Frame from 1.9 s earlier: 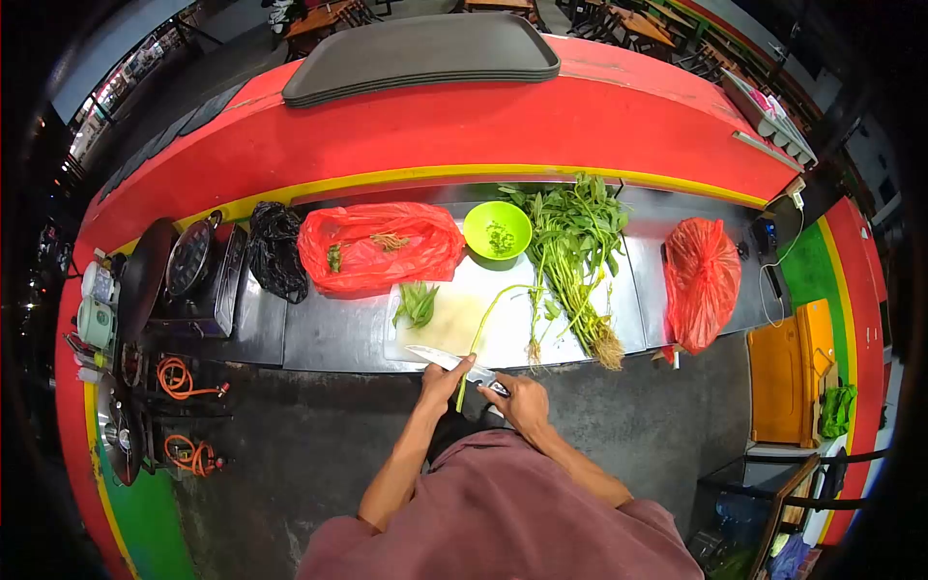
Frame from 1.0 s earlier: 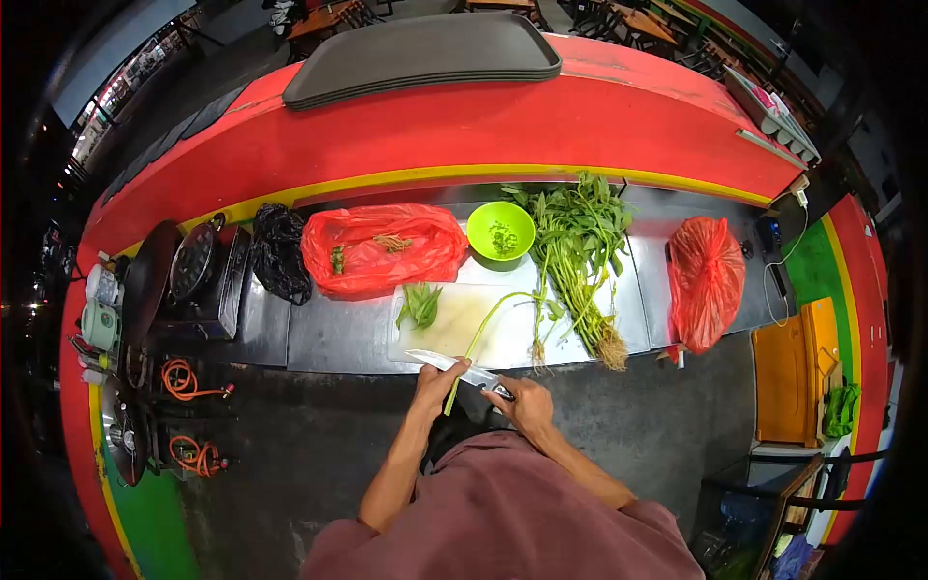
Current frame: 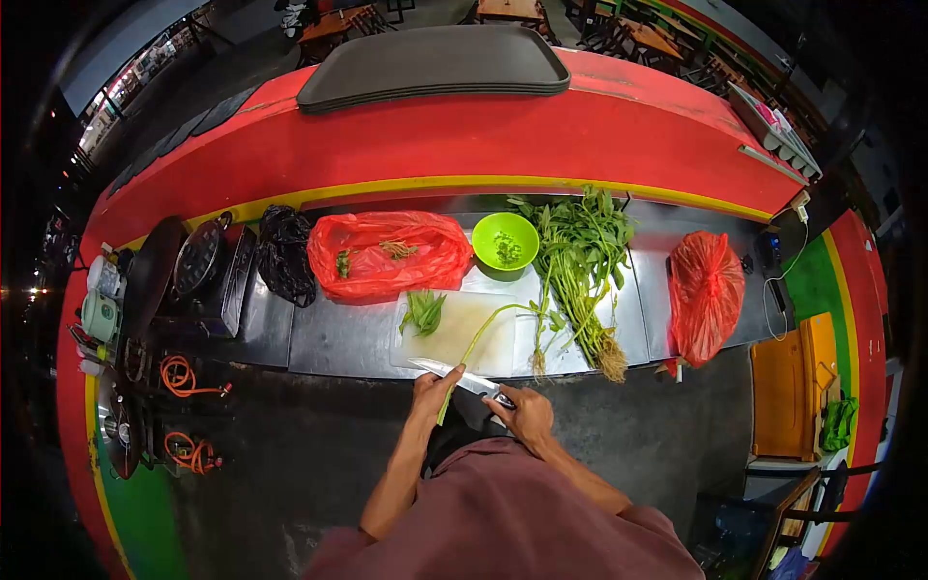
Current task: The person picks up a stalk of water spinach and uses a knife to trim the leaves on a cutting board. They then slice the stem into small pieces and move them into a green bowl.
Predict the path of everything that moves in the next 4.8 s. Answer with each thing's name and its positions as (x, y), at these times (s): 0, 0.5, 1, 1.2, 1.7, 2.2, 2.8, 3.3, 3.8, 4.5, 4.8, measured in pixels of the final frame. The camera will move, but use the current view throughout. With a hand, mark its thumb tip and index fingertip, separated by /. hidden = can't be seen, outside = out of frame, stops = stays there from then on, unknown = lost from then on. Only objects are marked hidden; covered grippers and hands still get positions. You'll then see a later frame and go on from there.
long water spinach stem: (470, 348) (481, 363) (478, 357) (470, 358) (469, 357) (467, 354) (452, 353) (455, 357) (474, 360) (460, 362) (462, 358)

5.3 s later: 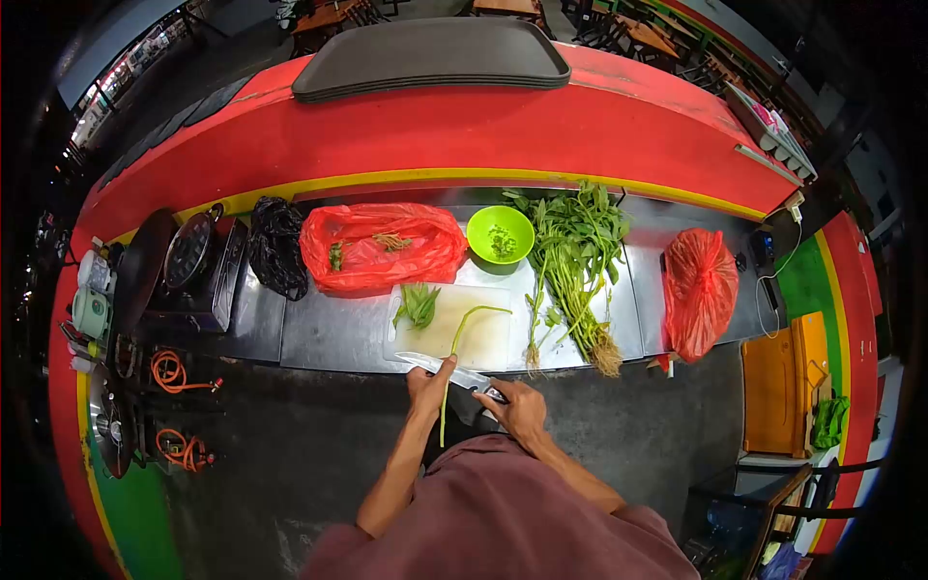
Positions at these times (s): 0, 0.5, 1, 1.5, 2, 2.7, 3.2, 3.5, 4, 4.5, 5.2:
kitchen knife: (454, 373) (454, 372) (458, 371) (461, 370) (460, 367) (462, 364) (465, 367) (467, 363) (473, 367) (462, 365) (433, 342)
long water spinach stem: (451, 361) (460, 364) (455, 360) (439, 359) (445, 359) (460, 367) (448, 362) (463, 369) (466, 372) (453, 372) (429, 353)
left hand: (453, 354)/(450, 354) (463, 357)/(456, 357) (458, 355)/(452, 353) (443, 357)/(438, 368) (452, 352)/(449, 358) (467, 353)/(464, 363) (457, 348)/(452, 358) (473, 359)/(467, 372) (473, 351)/(470, 353) (462, 355)/(460, 366) (441, 334)/(442, 338)
right hand: (478, 393)/(495, 380) (476, 394)/(493, 380) (478, 393)/(493, 377) (486, 391)/(504, 375) (485, 389)/(501, 375) (485, 387)/(502, 373) (487, 389)/(505, 374) (487, 386)/(506, 372) (493, 391)/(511, 376) (481, 390)/(501, 377) (446, 371)/(469, 362)

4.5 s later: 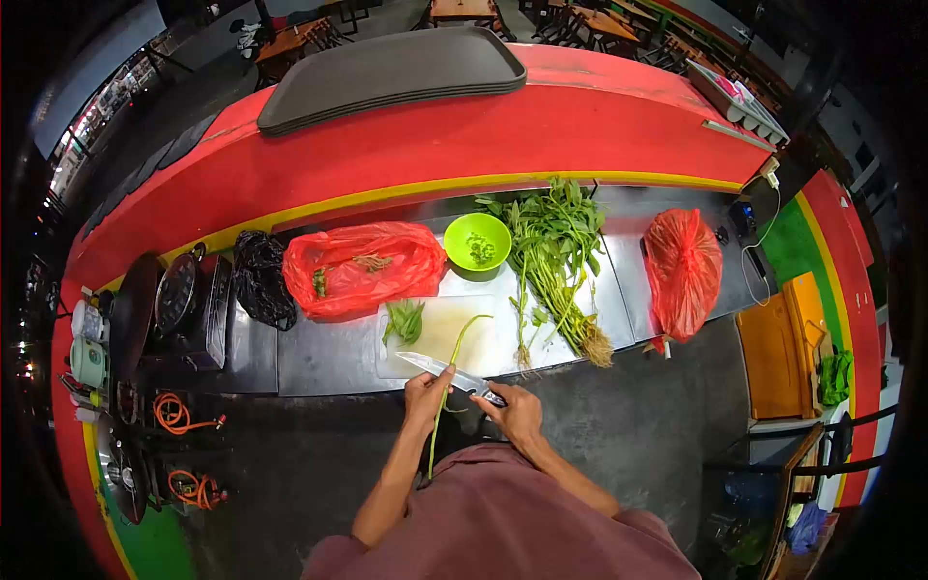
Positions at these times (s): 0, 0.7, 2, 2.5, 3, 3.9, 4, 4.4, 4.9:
kitchen knife: (454, 376) (422, 357) (407, 339) (421, 360) stops
long water spinach stem: (445, 383) (420, 367) (412, 350) (405, 354) (408, 352) (416, 355) (418, 355) (408, 348) (416, 350)
left hand: (452, 365)/(452, 376) (429, 347)/(431, 351) (422, 340)/(423, 351) (409, 342)/(409, 355) (413, 338)/(417, 345) (428, 340)/(432, 344) (427, 341)/(429, 346) (416, 336)/(418, 345) (421, 348)/(422, 356)
right hand: (475, 397)/(493, 383) (438, 383)/(460, 372) (422, 373)/(437, 372) (437, 392)/(450, 382) stops

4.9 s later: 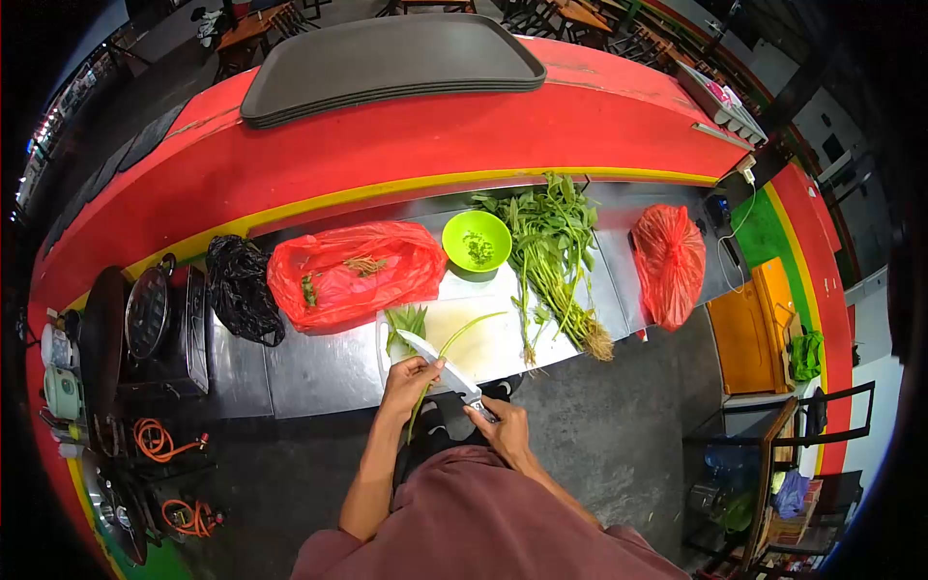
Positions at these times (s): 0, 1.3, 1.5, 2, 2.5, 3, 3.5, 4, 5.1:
long water spinach stem: (435, 362) (444, 360) (448, 358) (467, 372) (445, 357) (457, 356) (461, 353) (447, 354) (446, 358)
left hand: (441, 361)/(441, 368) (442, 351)/(447, 351) (453, 352)/(453, 353) (469, 368)/(469, 369) (449, 353)/(449, 355) (460, 354)/(461, 353) (464, 350)/(464, 354) (450, 352)/(451, 355) (449, 358)/(449, 367)

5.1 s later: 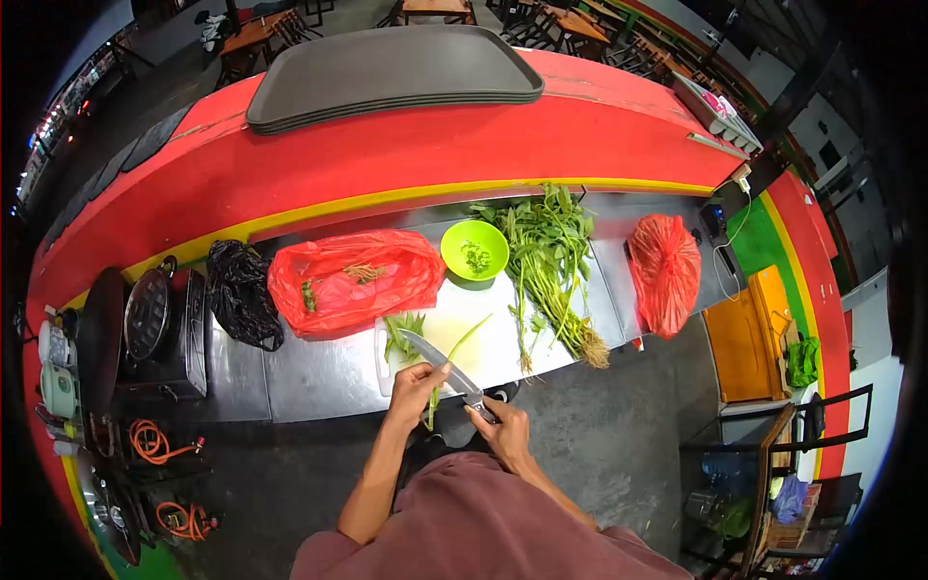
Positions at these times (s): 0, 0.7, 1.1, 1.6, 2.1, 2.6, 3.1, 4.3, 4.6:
kitchen knife: (451, 371) (459, 370) (456, 361) (451, 370) (448, 369) (449, 363) (458, 366) (489, 345) (516, 337)
long water spinach stem: (444, 364) (443, 349) (453, 371) (444, 355) (446, 363) (458, 371) (445, 356) (446, 393) (315, 380)
left hand: (447, 363)/(447, 372) (447, 343)/(450, 347) (455, 368)/(456, 369) (447, 348)/(448, 352) (447, 361)/(448, 365) (462, 360)/(463, 363) (449, 350)/(451, 356) (462, 378)/(463, 380) (271, 307)/(281, 307)
right hand: (468, 407)/(480, 395) (473, 403)/(486, 392) (475, 399)/(486, 386) (472, 405)/(483, 392) (469, 405)/(480, 391) (470, 401)/(481, 387) (479, 402)/(489, 391) (495, 381)/(508, 375) (519, 375)/(527, 375)

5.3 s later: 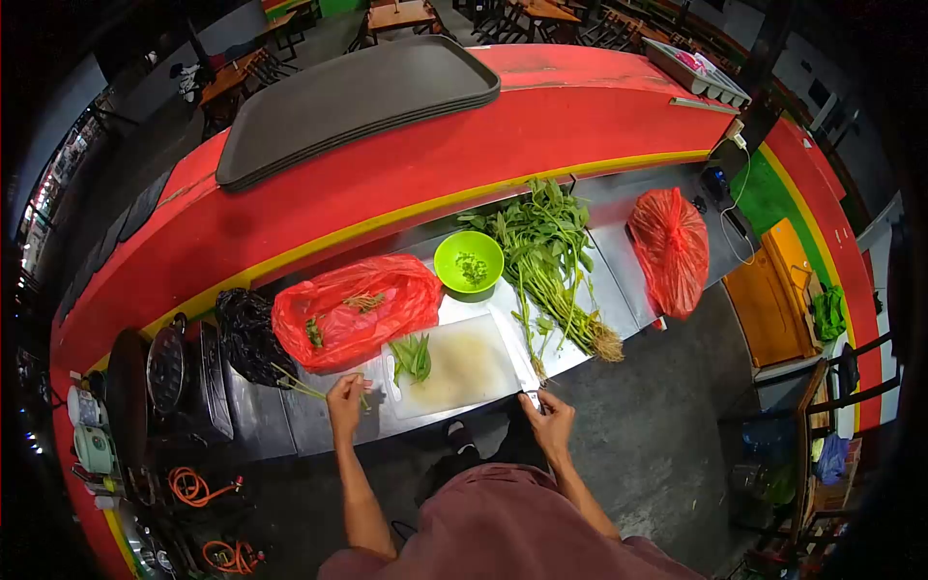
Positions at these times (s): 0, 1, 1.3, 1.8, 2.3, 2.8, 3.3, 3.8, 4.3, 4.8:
kitchen knife: (519, 360) (523, 364) (512, 363) (515, 370) (511, 375) (510, 378) (502, 391) (504, 390) (500, 387) (492, 375)
long water spinach stem: (320, 394) (330, 396) (336, 395) (309, 388) (288, 382) (341, 394) (370, 396) stops
left hand: (356, 373)/(359, 370) (384, 370)/(378, 371) (370, 364)/(366, 363) (232, 341)/(229, 334) (163, 350)/(159, 340) (418, 355)/(418, 352) (467, 362)/(466, 360) (464, 367)/(473, 359) stops
right hand: (524, 394)/(531, 389) (529, 396)/(533, 394) (521, 398)/(525, 396) (522, 402)/(528, 393) (523, 402)/(527, 391) (520, 402)/(522, 390) (514, 414)/(517, 404) (516, 411)/(518, 402) (515, 410)/(518, 402) (510, 395)/(509, 386)

